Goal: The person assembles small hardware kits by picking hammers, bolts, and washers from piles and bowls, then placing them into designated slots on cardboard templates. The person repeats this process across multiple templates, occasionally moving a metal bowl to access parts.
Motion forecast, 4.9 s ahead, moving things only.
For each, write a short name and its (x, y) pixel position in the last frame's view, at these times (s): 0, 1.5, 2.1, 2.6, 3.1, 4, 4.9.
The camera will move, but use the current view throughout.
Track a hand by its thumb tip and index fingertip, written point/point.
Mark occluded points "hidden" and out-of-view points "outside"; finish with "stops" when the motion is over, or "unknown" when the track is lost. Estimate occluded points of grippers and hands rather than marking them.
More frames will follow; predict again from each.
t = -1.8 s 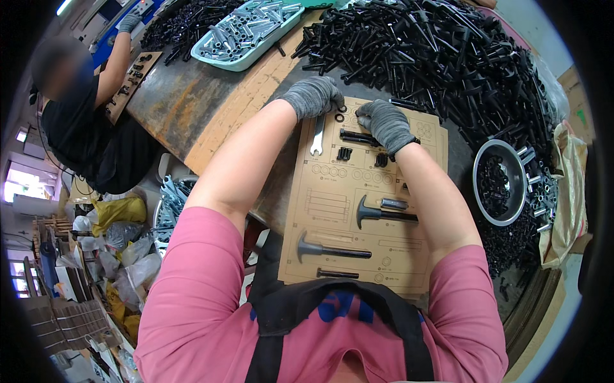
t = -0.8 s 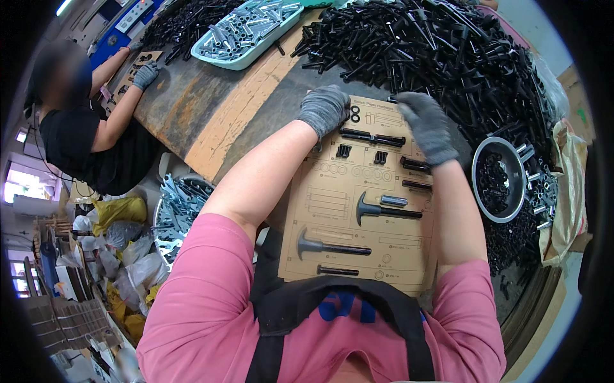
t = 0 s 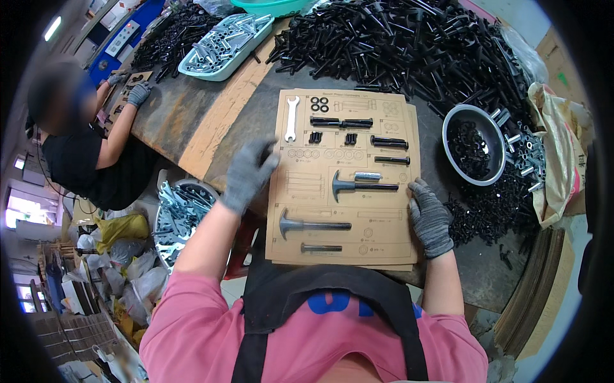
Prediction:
cardboard template loaded with hardware: (342, 177) (240, 174) (206, 152) (187, 138) (183, 145) stops
pair of black washers: (315, 103) (213, 114) (195, 102) hidden hidden hidden hidden
pair of black washers: (324, 104) (224, 111) (204, 100) hidden hidden hidden hidden
left hand: (277, 159)/(273, 143) (191, 229)/(202, 212) (169, 204)/(177, 196) (151, 188)/(153, 186) (312, 146)/(304, 119) (352, 164)/(351, 139) unknown
right hand: (414, 201)/(413, 185) (295, 197)/(287, 185) (295, 199)/(288, 183) (392, 195)/(387, 178) (431, 214)/(431, 201) (509, 189)/(519, 183) (504, 212)/(516, 219)

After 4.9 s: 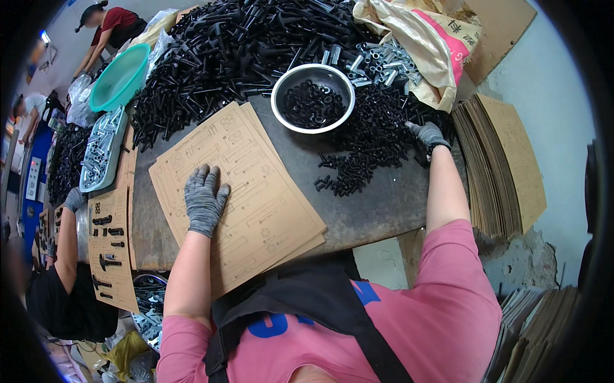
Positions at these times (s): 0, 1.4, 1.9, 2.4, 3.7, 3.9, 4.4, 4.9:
printed cardboard template: (237, 194) (237, 194) (237, 194) (237, 194) (237, 194) (237, 194) (232, 200) (238, 210)
thick black bolt: hidden hidden (198, 163) (238, 143) (239, 154) stops
right hand: (405, 127)/(425, 124) (393, 165)/(387, 154) (258, 167)/(256, 156) (260, 162)/(254, 151) (297, 192)/(290, 179) (295, 192)/(291, 181) (307, 179)/(297, 177) (312, 189)/(303, 184)

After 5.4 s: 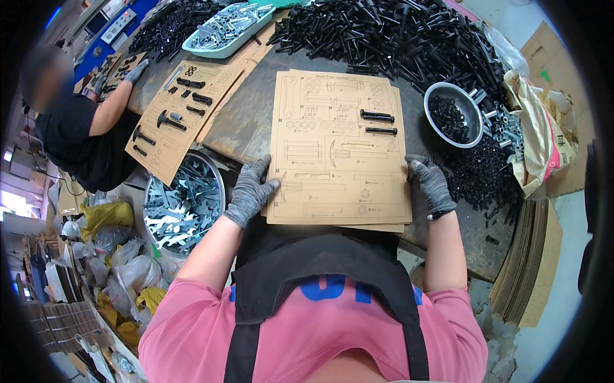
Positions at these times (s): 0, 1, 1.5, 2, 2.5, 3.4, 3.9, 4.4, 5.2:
silver metal sleeve: hidden hidden hidden hidden hidden (487, 82) (356, 145) stops
left hand: (275, 183)/(266, 158) (304, 217)/(309, 205) (296, 204)/(301, 191) (328, 139)/(329, 124) (328, 138)/(328, 128) (330, 135)/(331, 128) (331, 134)/(333, 126) (330, 136)/(331, 128) (330, 139)/(332, 131)
right hand: (411, 163)/(405, 160) (348, 210)/(346, 204) (359, 208)/(356, 201) (468, 182)/(468, 176) (491, 113)/(497, 101) (482, 90)/(481, 83) (360, 151)/(361, 145) (426, 104)/(426, 95) (457, 85)/(451, 76)

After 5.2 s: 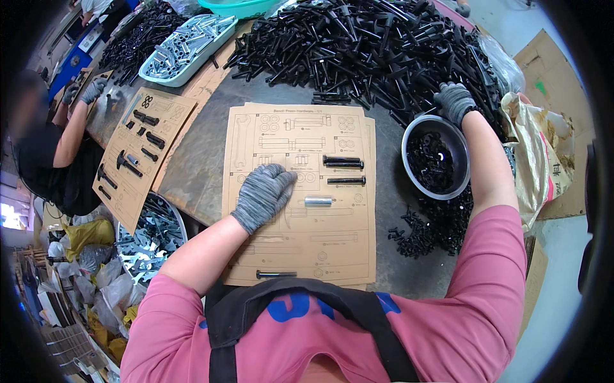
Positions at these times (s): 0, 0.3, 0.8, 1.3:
black hammer-shaped pin: hidden (425, 101) (452, 84) (459, 84)
right hand: (445, 109)/(439, 98) (448, 106)/(445, 98) (457, 101)/(461, 94) (460, 98)/(465, 95)

